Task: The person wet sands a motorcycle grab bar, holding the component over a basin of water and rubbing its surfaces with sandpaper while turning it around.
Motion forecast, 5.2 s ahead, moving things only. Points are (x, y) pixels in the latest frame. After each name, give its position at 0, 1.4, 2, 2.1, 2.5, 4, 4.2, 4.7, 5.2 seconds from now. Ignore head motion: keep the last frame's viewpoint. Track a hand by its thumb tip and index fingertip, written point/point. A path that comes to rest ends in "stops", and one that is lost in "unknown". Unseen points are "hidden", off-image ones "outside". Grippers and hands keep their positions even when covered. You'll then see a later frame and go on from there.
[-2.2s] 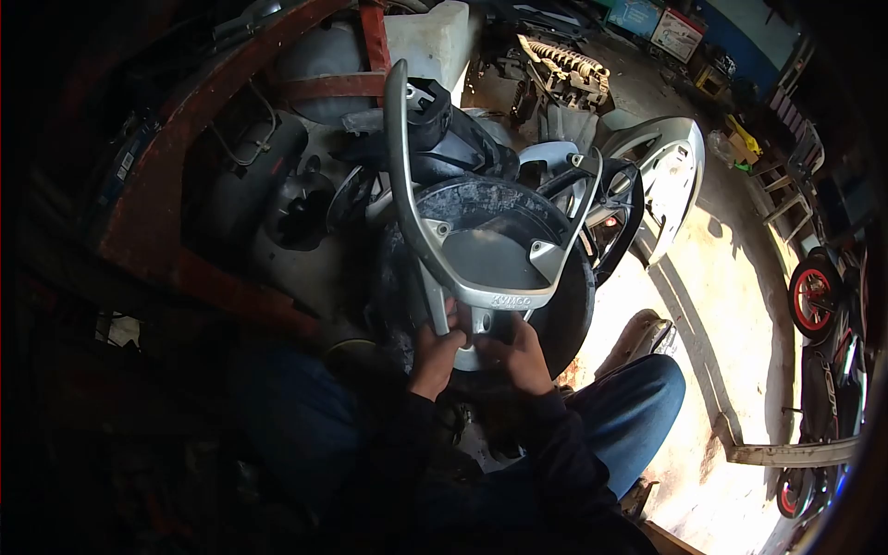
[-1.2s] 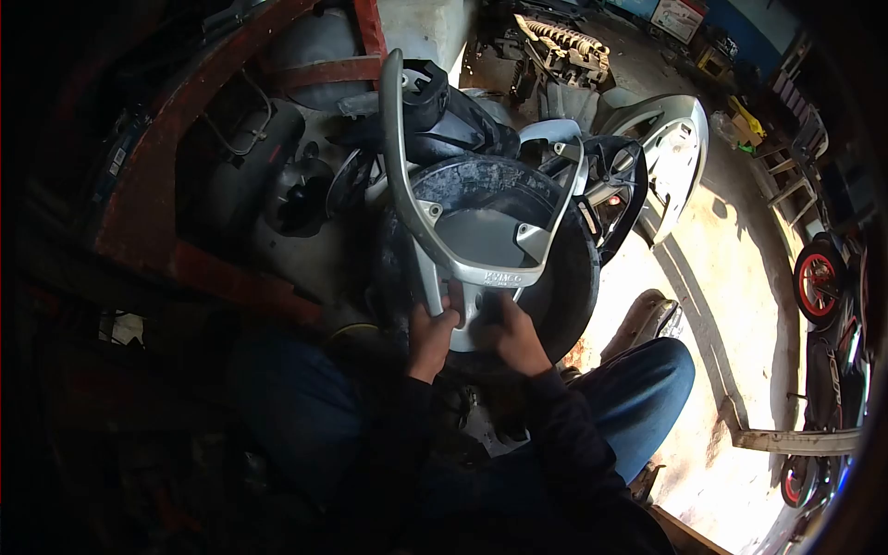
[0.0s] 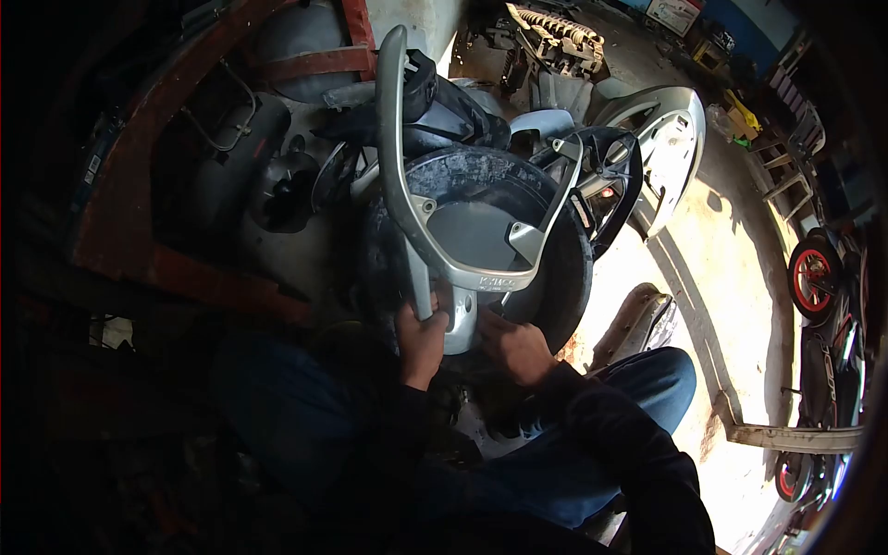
silver motorcycle grab bar: (479, 279) (461, 279) (463, 275) (463, 276) (466, 271) (470, 261) (477, 255) (485, 239) (509, 226)
small piece of yellowish sandpaper: (487, 321) (474, 304) (486, 301) (473, 319) (475, 320) (479, 293) (491, 291) (495, 275) (499, 264)
left hand: (442, 315)/(436, 293) (433, 320)/(428, 310) (430, 313)/(428, 306) (429, 310)/(427, 304) (437, 306)/(434, 301) (444, 298)/(441, 296) (455, 304)/(450, 296) (464, 302)/(444, 270) (478, 296)/(464, 269)
right hand: (494, 342)/(483, 321) (497, 328)/(471, 301) (504, 329)/(485, 303) (488, 340)/(463, 317) (484, 337)/(462, 316) (485, 320)/(476, 294) (491, 308)/(485, 285) (495, 301)/(490, 278) (491, 285)/(488, 265)

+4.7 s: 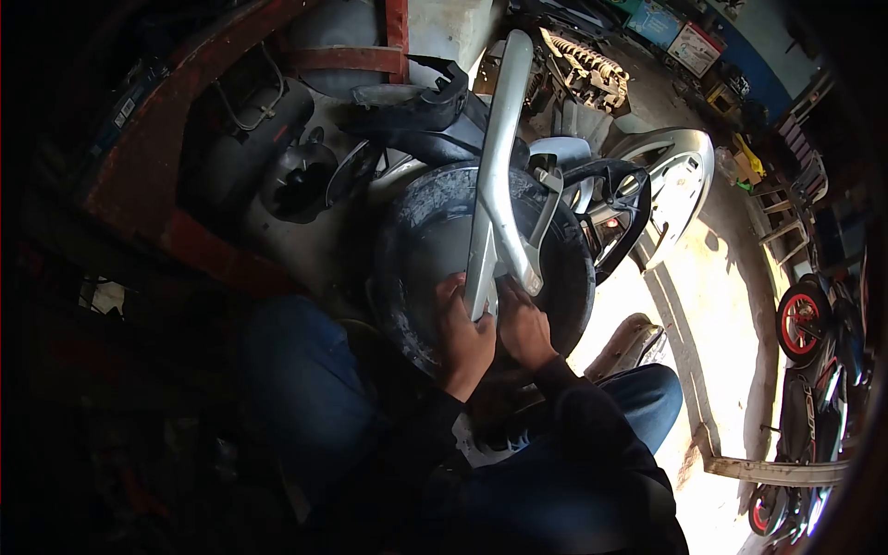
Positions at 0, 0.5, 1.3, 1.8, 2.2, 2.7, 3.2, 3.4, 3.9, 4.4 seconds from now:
silver motorcycle grab bar: (508, 253) (533, 243) (531, 240) (522, 239) (512, 242) (513, 242) (504, 242) (507, 243) (497, 253) (495, 249)
small piece of yellowish sandpaper: (506, 289) (514, 278) (512, 280) (510, 281) (499, 302) (498, 298) (493, 317) (512, 316) (488, 311) (487, 306)
left hand: (481, 311)/(466, 277) (496, 306)/(487, 278) (503, 300)/(492, 284) (496, 298)/(484, 280) (479, 292)/(473, 284) (479, 292)/(474, 283) (471, 292)/(467, 281) (479, 292)/(470, 276) (464, 294)/(463, 287) (463, 290)/(461, 283)
right hand: (504, 313)/(501, 291) (504, 297)/(502, 278) (505, 302)/(502, 278) (511, 314)/(509, 292) (505, 323)/(496, 291) (504, 317)/(496, 287) (503, 342)/(492, 315) (522, 327)/(517, 295) (503, 336)/(488, 296) (495, 337)/(484, 303)

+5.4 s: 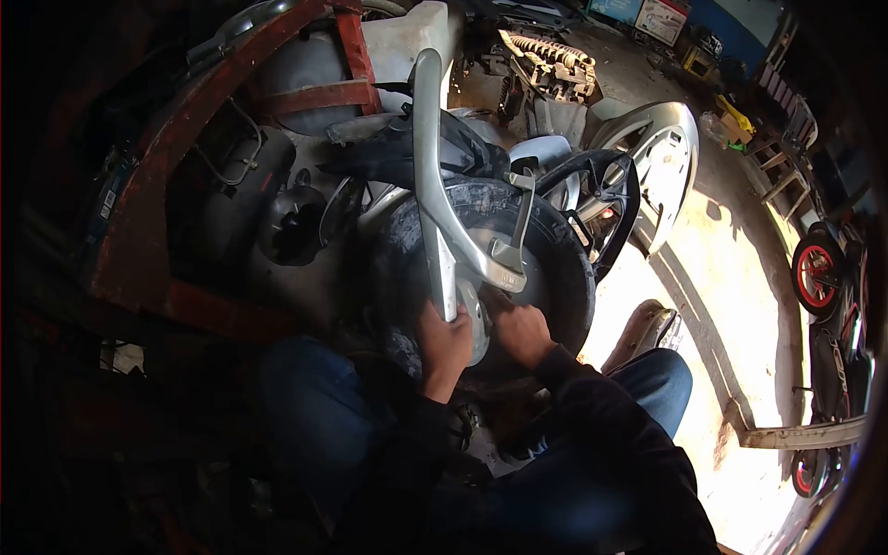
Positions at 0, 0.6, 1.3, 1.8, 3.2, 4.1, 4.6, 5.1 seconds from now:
silver motorcycle grab bar: (483, 266) (461, 280) (456, 295) (468, 299) (496, 267) (494, 265) (497, 262) (491, 259)
small piece of yellowish sandpaper: (491, 298) (482, 312) (471, 330) (469, 331) (469, 290) stops
left hand: (455, 305)/(449, 303) (439, 319)/(431, 311) (440, 321)/(442, 308) (441, 293)/(449, 294) (473, 221)/(470, 242) (462, 217)/(464, 246) (463, 214)/(467, 243) (452, 211)/(458, 247)
right hand: (500, 325)/(502, 322) (530, 321)/(520, 309) (469, 368)/(463, 331) (472, 367)/(460, 344) (477, 320)/(464, 290) (477, 317)/(468, 293) (476, 319)/(475, 302) (483, 331)/(476, 317)

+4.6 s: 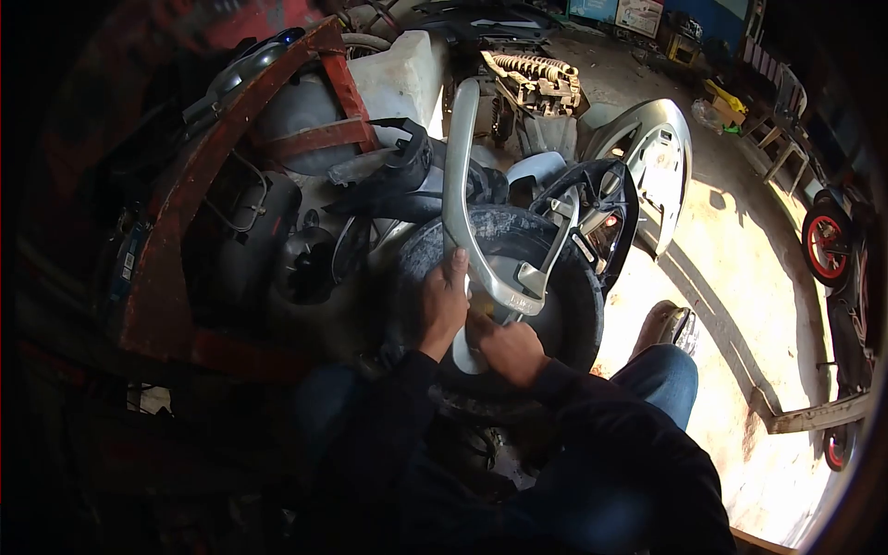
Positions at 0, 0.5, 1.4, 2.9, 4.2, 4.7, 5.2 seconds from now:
silver motorcycle grab bar: (498, 290) (492, 287) (494, 284) (491, 284) (472, 343) (489, 318) (500, 311)
small piece of yellowish sandpaper: (480, 316) (478, 315) (482, 328) (471, 308) hidden (506, 332) (516, 320)
left hand: (460, 249)/(468, 274) (450, 246)/(460, 278) (441, 240)/(457, 270) (451, 240)/(459, 269) (413, 292)/(423, 300) (396, 295)/(401, 286) (393, 290)/(402, 277)
right hand: (484, 345)/(482, 328) (492, 356)/(485, 343) (482, 352)/(467, 337) (485, 334)/(464, 307) (466, 365)/(460, 360) (502, 355)/(496, 329) (506, 343)/(504, 315)

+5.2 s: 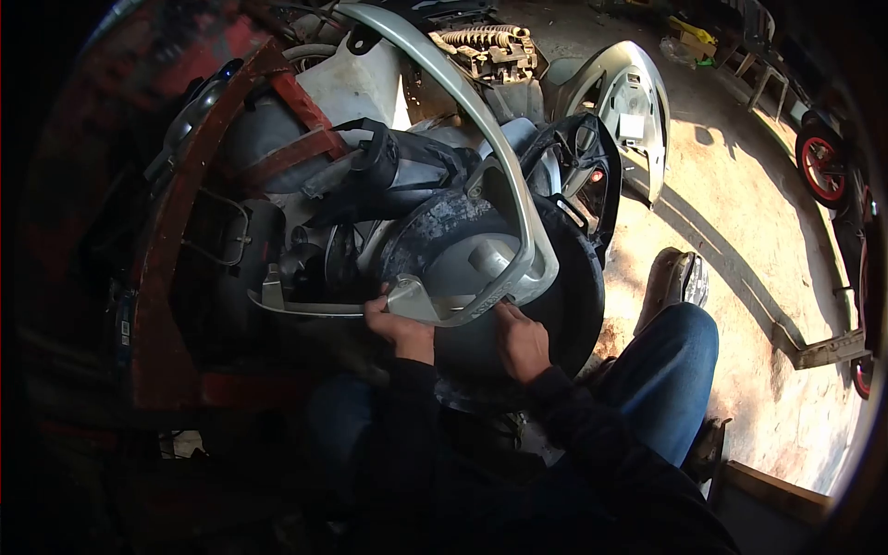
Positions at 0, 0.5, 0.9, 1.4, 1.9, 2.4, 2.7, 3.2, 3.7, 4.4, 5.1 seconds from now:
silver motorcycle grab bar: (490, 294) (495, 302) (498, 298) (491, 290) (488, 289) (491, 297) (486, 283) (469, 280) (467, 279) (471, 274) (458, 255)
small piece of yellowish sandpaper: (506, 301) (476, 293) (461, 291) (491, 296) (467, 288) (441, 292) (448, 286) (474, 300) (481, 298) (456, 297) (492, 294)
left hand: (378, 295)/(386, 280) (370, 297)/(378, 281) (367, 296)/(377, 278) (364, 294)/(372, 277) (363, 294)/(374, 277) (363, 297)/(373, 281) (361, 296)/(370, 283) (351, 291)/(360, 278) (347, 287)/(356, 272) (354, 287)/(365, 271) (365, 287)/(377, 274)
right hand: (500, 326)/(493, 299) (483, 331)/(477, 319) (475, 330)/(463, 312) (489, 325)/(478, 307) (488, 321)/(468, 302) (449, 328)/(427, 303) (467, 323)/(454, 302) (472, 322)/(455, 309) (488, 327)/(470, 309) (458, 329)/(444, 311) (487, 332)/(464, 304)

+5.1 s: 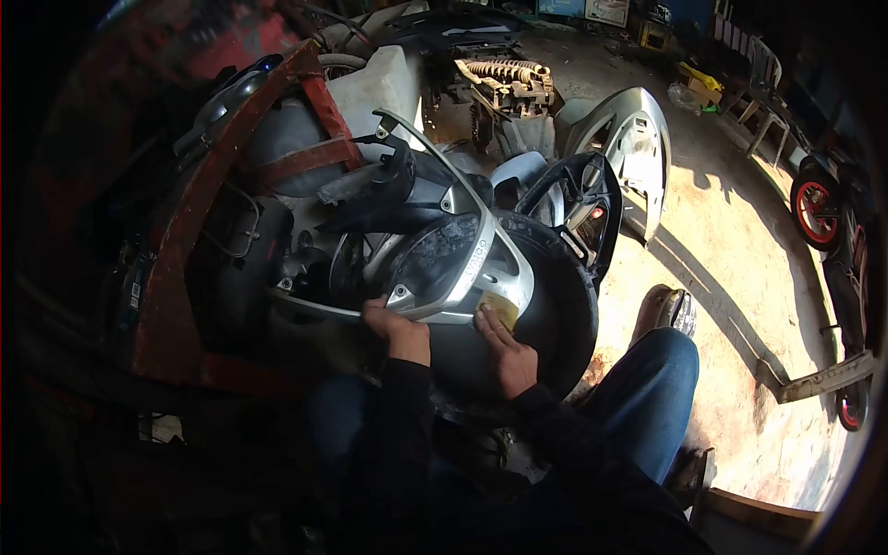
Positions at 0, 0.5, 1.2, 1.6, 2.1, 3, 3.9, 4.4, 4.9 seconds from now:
silver motorcycle grab bar: (469, 271) (457, 267) (466, 293) (474, 299) (474, 306) (461, 326) (468, 301) (481, 296) (483, 294)
small piece of yellowish sandpaper: (499, 308) (530, 303) (532, 278) (504, 295) (490, 318) hidden (458, 317) (467, 316) (466, 314)
left hand: (378, 291)/(391, 280) (365, 291)/(380, 286) (372, 290)/(381, 285) (379, 289)/(387, 288) (380, 284)/(389, 279) (388, 303)/(392, 301) (434, 326)/(436, 309) (449, 325)/(442, 318) (446, 322)/(444, 314)
right hand: (491, 343)/(474, 314) (522, 338)/(510, 308) (527, 312)/(510, 283) (493, 321)/(490, 294) (488, 352)/(481, 322) (518, 337)/(516, 335) (462, 310)/(465, 301) (467, 321)/(474, 311) (469, 314)/(472, 300)

